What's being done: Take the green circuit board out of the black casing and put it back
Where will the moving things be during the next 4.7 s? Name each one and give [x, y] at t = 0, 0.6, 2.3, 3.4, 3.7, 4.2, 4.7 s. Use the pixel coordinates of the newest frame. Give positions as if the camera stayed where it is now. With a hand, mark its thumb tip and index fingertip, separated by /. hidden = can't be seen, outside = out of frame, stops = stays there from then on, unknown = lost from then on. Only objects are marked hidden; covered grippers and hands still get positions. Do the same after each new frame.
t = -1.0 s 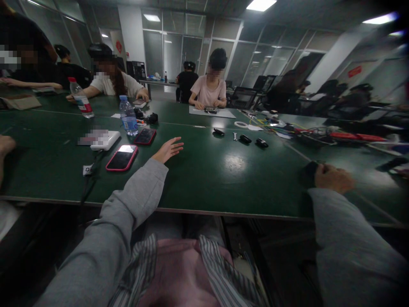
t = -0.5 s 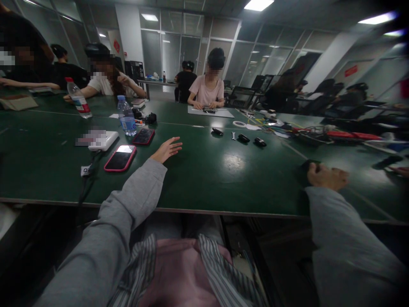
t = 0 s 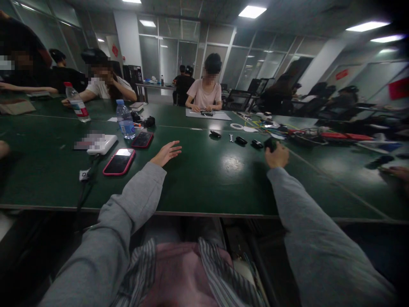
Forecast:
green circuit board: [271, 142] [182, 154] hidden [169, 147] [169, 147] [169, 144] [180, 138]
black plastic casing: [270, 145] [178, 151] [182, 150] [188, 153] [186, 158] stops
right hand: [268, 148]/[277, 142] [180, 159]/[180, 145] [176, 157]/[184, 146] [192, 148]/[191, 152] [190, 151]/[189, 155] [197, 143]/[195, 139] [179, 147]/[181, 131]

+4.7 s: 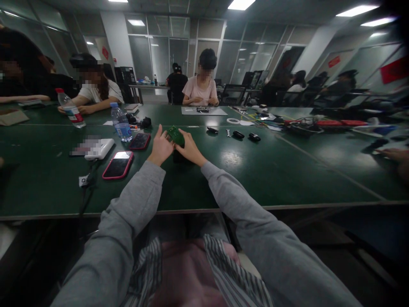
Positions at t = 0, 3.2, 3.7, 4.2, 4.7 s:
green circuit board: [176, 136] hidden [176, 153] stops
black plastic casing: [180, 158] hidden [174, 151] stops

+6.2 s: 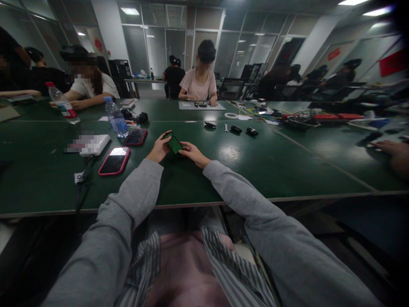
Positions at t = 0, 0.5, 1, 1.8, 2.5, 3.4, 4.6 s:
green circuit board: [174, 145] [174, 145] [175, 146] [177, 145] [176, 145] hidden [158, 140]
left hand: [171, 137]/[171, 131] [171, 137]/[171, 131] [172, 137]/[172, 131] [174, 136]/[175, 131] [176, 135]/[182, 137] [168, 132]/[178, 138] [148, 131]/[164, 130]
right hand: [179, 152]/[178, 144] [178, 152]/[178, 144] [178, 152]/[178, 143] [184, 138]/[181, 144] [180, 139]/[183, 140] [172, 142]/[176, 139] [177, 142]/[176, 141]

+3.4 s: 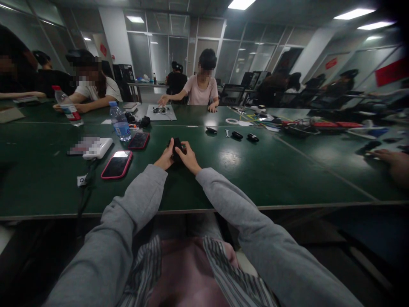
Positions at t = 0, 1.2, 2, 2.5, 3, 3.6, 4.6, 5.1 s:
green circuit board: hidden [161, 145] [162, 144] [158, 144] [173, 140] [187, 135] [288, 150] [311, 157]
black plastic casing: [178, 148] [178, 150] [183, 156] [184, 158] [184, 158] [184, 158] [184, 158] [303, 165]
left hand: [171, 138]/[181, 143] [152, 136]/[167, 135] [153, 134]/[166, 134] [145, 136]/[162, 135] [155, 127]/[167, 124] [160, 124]/[174, 123] [164, 135]/[172, 137] [166, 137]/[173, 140]
right hand: [176, 148]/[180, 145] [180, 148]/[179, 146] [187, 147]/[186, 148] [164, 157]/[154, 143] [171, 150]/[175, 132] [179, 141]/[187, 133] [275, 153]/[286, 146] [310, 160]/[321, 158]

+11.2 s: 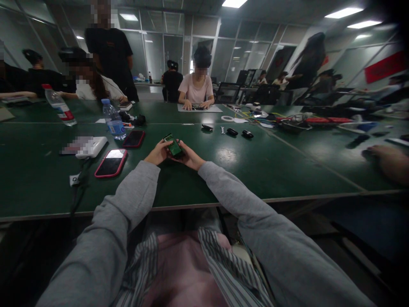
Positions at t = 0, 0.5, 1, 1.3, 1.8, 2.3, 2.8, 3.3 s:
green circuit board: [174, 148] [172, 147] [169, 146] [169, 146] [165, 144] [163, 144] [163, 142] [168, 135]
black plastic casing: [174, 147] [177, 141] [181, 137] [183, 140] [178, 144] [181, 149] [181, 152] [181, 152]
left hand: [174, 142]/[174, 137] [170, 134]/[179, 138] [163, 134]/[173, 138] [162, 134]/[172, 139] [157, 133]/[168, 137] [156, 132]/[167, 136] [155, 131]/[165, 133] [159, 122]/[171, 124]
right hand: [178, 141]/[174, 144] [174, 147]/[183, 137] [179, 141]/[183, 132] [184, 136]/[183, 139] [183, 142]/[184, 142] [186, 144]/[186, 148] [187, 137]/[186, 135] [173, 145]/[171, 127]

